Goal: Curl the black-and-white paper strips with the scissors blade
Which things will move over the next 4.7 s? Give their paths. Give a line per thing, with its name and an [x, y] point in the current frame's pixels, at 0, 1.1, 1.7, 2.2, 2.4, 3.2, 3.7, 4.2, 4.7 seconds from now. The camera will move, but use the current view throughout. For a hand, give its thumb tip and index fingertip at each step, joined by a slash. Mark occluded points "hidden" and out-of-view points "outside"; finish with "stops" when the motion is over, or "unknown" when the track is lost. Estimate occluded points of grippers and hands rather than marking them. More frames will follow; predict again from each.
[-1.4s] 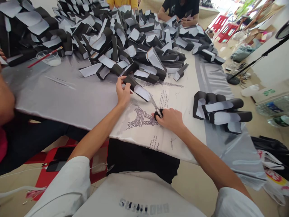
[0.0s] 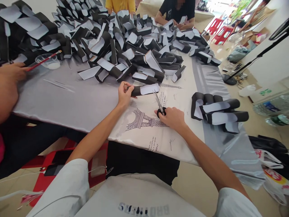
left hand: [135, 85]/[130, 87] [145, 95]/[136, 93] [145, 95]/[144, 89] [145, 95]/[145, 90] [145, 95]/[144, 88] [145, 95]/[145, 89] [145, 94]/[144, 88] [145, 95]/[144, 88] [146, 96]/[145, 89]

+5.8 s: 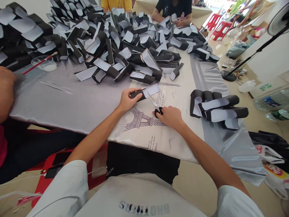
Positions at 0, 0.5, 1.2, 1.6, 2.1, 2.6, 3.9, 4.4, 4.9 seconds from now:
black-and-white paper strip: [145, 93] [145, 92] [144, 92] [144, 92] [143, 91] [142, 90] [141, 90] [141, 90] [138, 90]
left hand: [142, 95]/[142, 90] [141, 94]/[142, 90] [141, 93]/[141, 89] [142, 94]/[141, 88] [141, 93]/[137, 83] [139, 90]/[134, 84] [139, 90]/[135, 87] [139, 89]/[135, 86] [132, 85]/[129, 83]

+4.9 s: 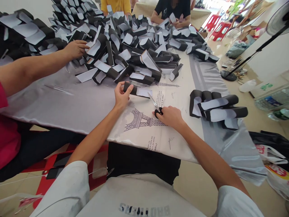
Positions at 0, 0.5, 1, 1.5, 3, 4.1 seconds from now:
black-handled scissors: [157, 108] [156, 108] [160, 101] [149, 96] [175, 93] [171, 93]
black-and-white paper strip: [137, 90] [136, 93] [138, 96] [129, 94] [162, 98] [186, 103]
left hand: [132, 86]/[129, 84] [129, 83]/[128, 87] [141, 91]/[140, 93] [150, 98]/[147, 105] [158, 111]/[158, 109] [142, 82]/[143, 76]
right hand: [155, 111]/[163, 117] [155, 112]/[163, 118] [157, 105]/[165, 113] [148, 103]/[150, 107] [171, 99]/[172, 102] [167, 100]/[166, 104]

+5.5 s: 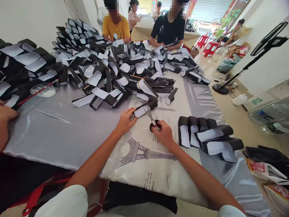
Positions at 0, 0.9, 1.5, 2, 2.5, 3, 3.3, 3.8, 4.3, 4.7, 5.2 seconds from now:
right hand: [153, 127]/[156, 128] [155, 130]/[158, 131] [154, 128]/[158, 132] [154, 128]/[159, 133] [155, 127]/[159, 134] [155, 127]/[158, 132] [156, 126]/[157, 129] [154, 125]/[160, 131] stops

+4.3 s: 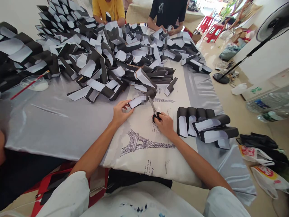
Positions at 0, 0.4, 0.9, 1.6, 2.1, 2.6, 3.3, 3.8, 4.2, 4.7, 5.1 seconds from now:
black-handled scissors: [155, 113] [154, 115] [153, 116] [152, 117] stops

